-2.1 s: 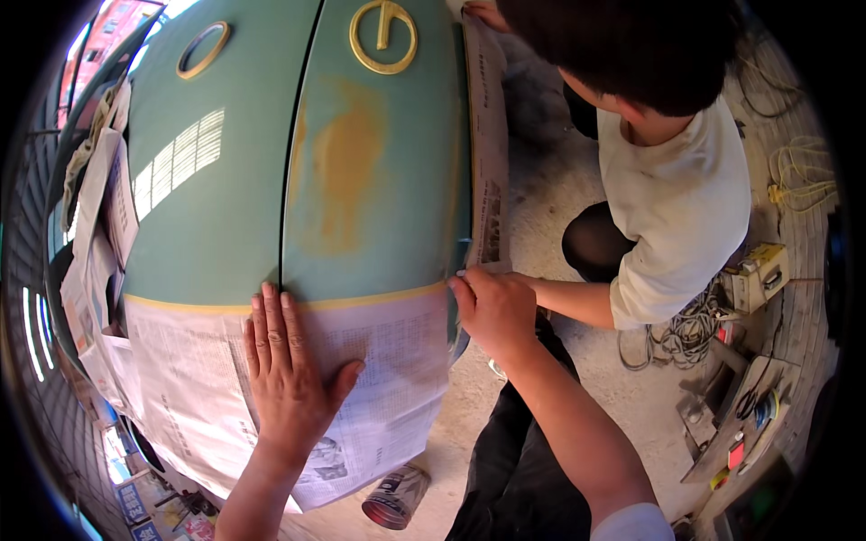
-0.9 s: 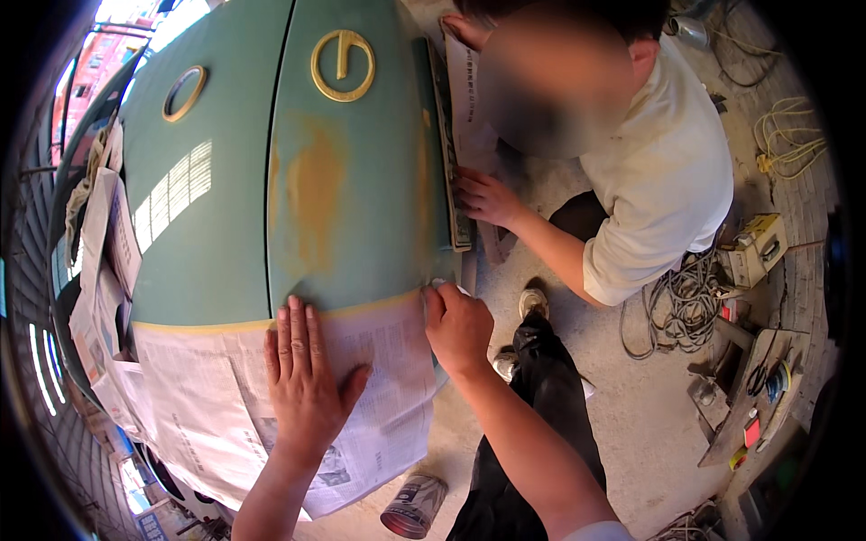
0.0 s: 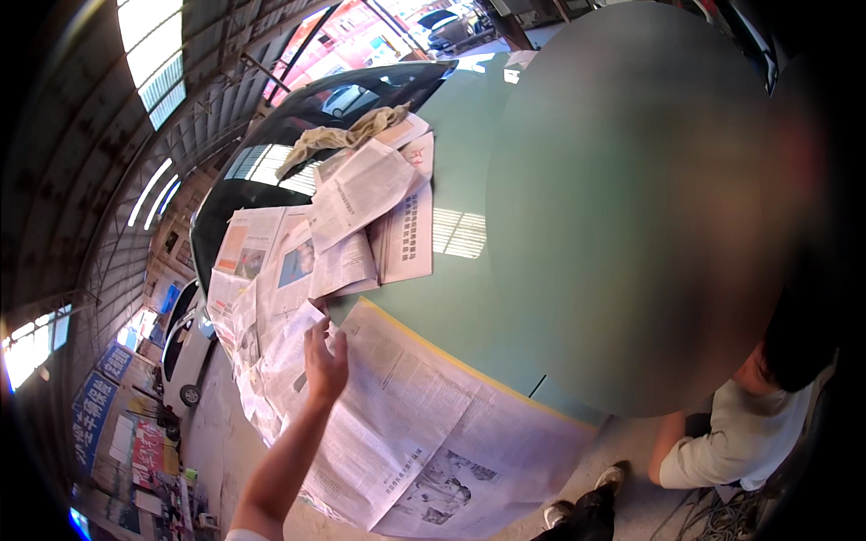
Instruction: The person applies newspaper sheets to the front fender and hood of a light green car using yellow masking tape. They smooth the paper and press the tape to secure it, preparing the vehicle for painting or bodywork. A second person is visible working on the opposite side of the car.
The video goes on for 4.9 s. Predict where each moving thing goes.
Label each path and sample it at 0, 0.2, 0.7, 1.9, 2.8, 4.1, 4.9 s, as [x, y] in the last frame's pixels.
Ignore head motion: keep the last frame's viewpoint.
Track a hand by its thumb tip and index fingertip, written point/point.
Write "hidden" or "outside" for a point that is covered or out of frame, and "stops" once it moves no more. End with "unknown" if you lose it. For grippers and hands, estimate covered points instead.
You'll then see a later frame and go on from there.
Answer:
newspaper sheet with taped edge: [433, 436] [433, 429] [430, 427] [410, 486] outside outside outside
yellow masking tape roll: hidden hidden hidden [592, 469] outside outside outside
left hand: [341, 336]/[328, 319] [343, 305]/[344, 311] [362, 294]/[364, 301] [246, 540]/[241, 529] outside outside [447, 527]/[448, 524]
right hand: outside outside [613, 536]/[616, 539] [556, 479]/[564, 448] outside outside outside

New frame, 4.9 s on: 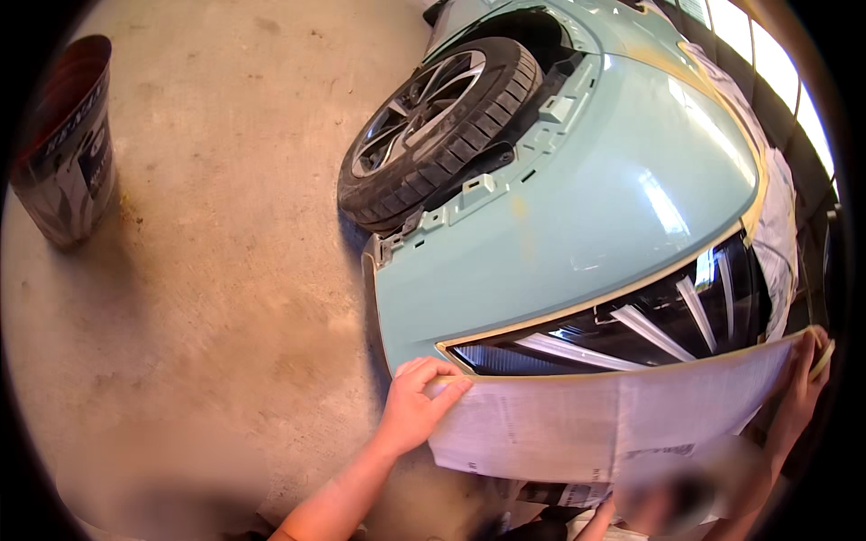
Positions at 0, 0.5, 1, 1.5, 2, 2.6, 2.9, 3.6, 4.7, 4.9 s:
newspaper sheet with taped edge: [616, 422] [639, 390] [644, 395] [644, 387] [644, 382] [641, 383] [636, 386] [662, 378] [694, 367] [697, 360]
yellow masking tape roll: [821, 358] hidden hidden hidden hidden hidden hidden [827, 228] [800, 232] [802, 231]
left hand: [464, 386]/[457, 380] [455, 355]/[452, 356] [464, 359]/[461, 363] [464, 358]/[460, 363] [467, 356]/[459, 366] [458, 354]/[446, 354] [459, 367]/[465, 349] [486, 375]/[506, 344] [521, 364]/[574, 323] [528, 357]/[583, 318]
right hand: [814, 341]/[812, 337] [823, 264]/[819, 267] unknown

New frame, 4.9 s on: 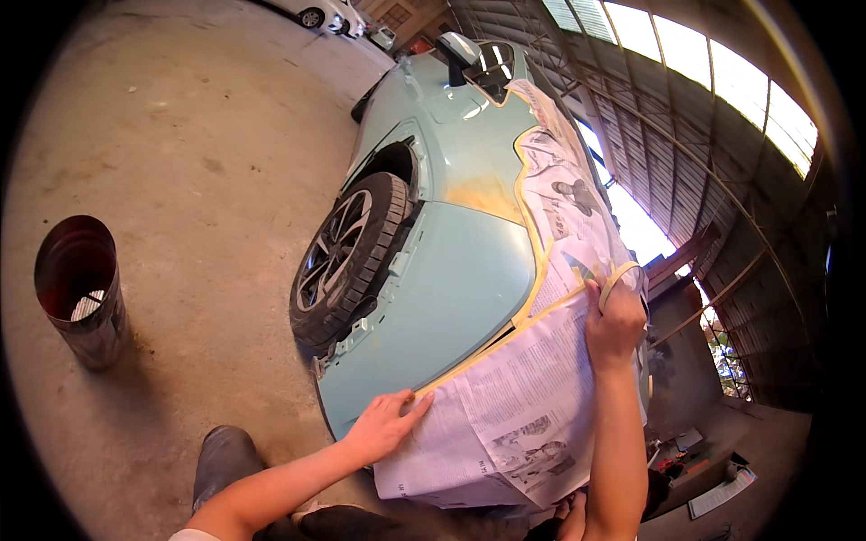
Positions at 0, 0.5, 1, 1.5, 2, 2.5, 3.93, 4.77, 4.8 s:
newspaper sheet with taped edge: [507, 413] [513, 401] [510, 391] [508, 387] [513, 385] [512, 387] [510, 383] [516, 389] [516, 389]
yellow masking tape roll: [621, 285] [633, 287] [637, 278] [627, 262] [627, 265] [626, 259] stops
left hand: [402, 422]/[430, 396] [412, 427]/[441, 398] [430, 421]/[457, 392] [437, 421]/[458, 391] [454, 409]/[476, 375] [426, 423]/[446, 396] [469, 395]/[494, 360] [486, 384]/[512, 342] [484, 385]/[510, 344]
right hand: [590, 282]/[600, 285] [604, 287]/[607, 286] [606, 281]/[612, 284] [596, 269]/[599, 271] [600, 272]/[603, 272] [596, 266]/[600, 266] [589, 263]/[595, 268] [596, 272]/[600, 274] [596, 272]/[600, 274]

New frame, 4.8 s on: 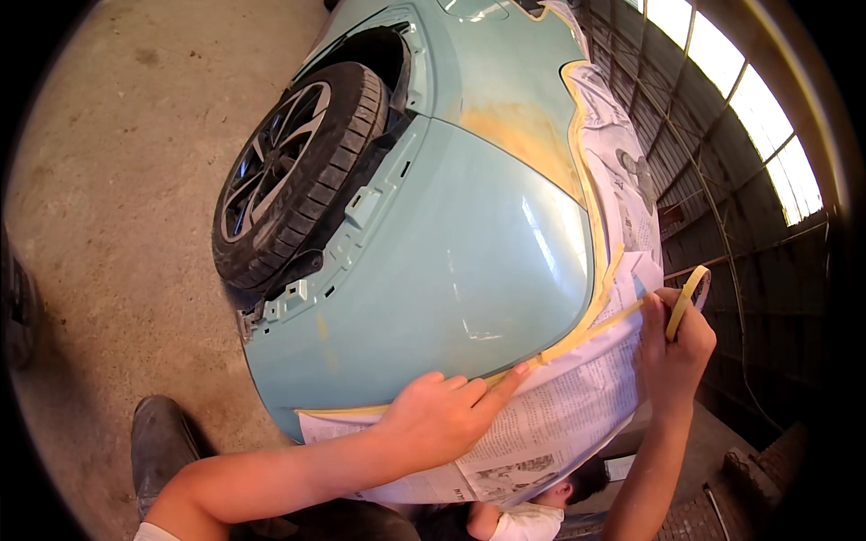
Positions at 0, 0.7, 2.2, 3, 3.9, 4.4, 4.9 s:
newspaper sheet with taped edge: [521, 433] [501, 438] [514, 443] [514, 437] [531, 416] [536, 419] [544, 418]
yellow masking tape roll: [687, 302] [689, 305] [701, 328] [679, 307] [663, 292] [678, 306] [681, 386]
left hand: [474, 410]/[520, 367] [403, 432]/[433, 401] [479, 390]/[524, 364] [488, 387]/[542, 355] [554, 336]/[605, 308] [585, 308]/[611, 286] [528, 317]/[577, 284]
right hand: [648, 302]/[653, 306] [651, 302]/[655, 304] [658, 321]/[665, 326] [641, 303]/[647, 309] [626, 291]/[640, 287] [653, 295]/[662, 286] [646, 375]/[683, 349]

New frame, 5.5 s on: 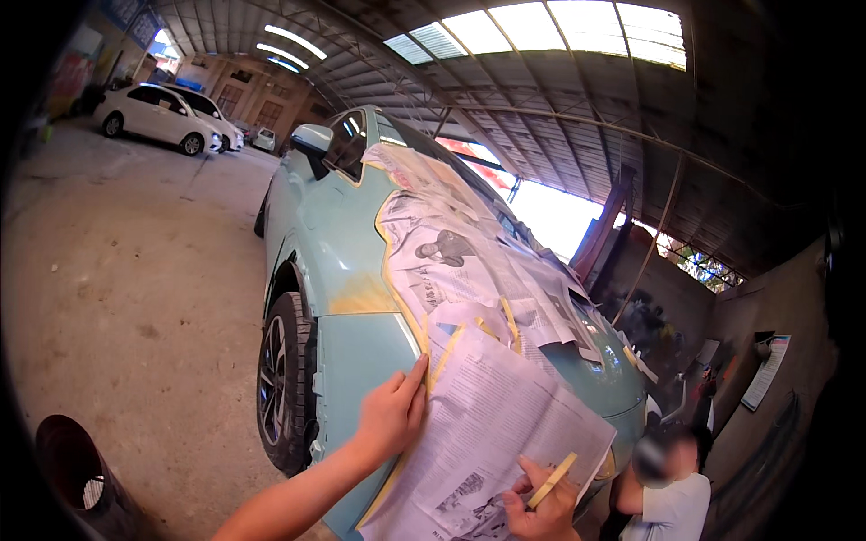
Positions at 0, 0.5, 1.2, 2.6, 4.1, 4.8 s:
yellow masking tape roll: [552, 480] [503, 492] [432, 492] [452, 397] [459, 367] [385, 405]
left hand: [421, 392]/[425, 358] [418, 431]/[425, 402] [391, 476]/[402, 454] [447, 335]/[440, 333] [455, 328]/[437, 301] [453, 333]/[434, 293]
right hand: [507, 490]/[522, 461] [455, 507]/[476, 465] [396, 508]/[398, 478] [462, 393]/[460, 365] [479, 342]/[458, 336] [403, 363]/[385, 367]

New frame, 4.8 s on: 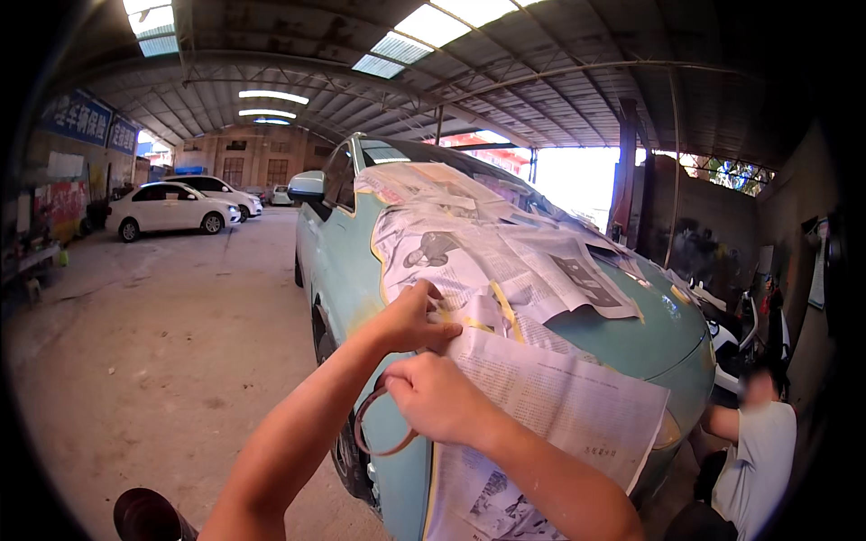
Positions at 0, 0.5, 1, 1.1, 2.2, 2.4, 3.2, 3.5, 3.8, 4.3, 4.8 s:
yellow masking tape roll: [387, 421] hidden hidden hidden outside outside hidden hidden hidden hidden hidden
left hand: [458, 332]/[435, 298] [453, 333]/[448, 315] [443, 324]/[416, 294] [425, 319]/[392, 285] [428, 430]/[398, 371] [415, 429]/[391, 369] outside outside unknown
right hand: [391, 377]/[383, 384] outside outside outside outside outside outside outside unknown

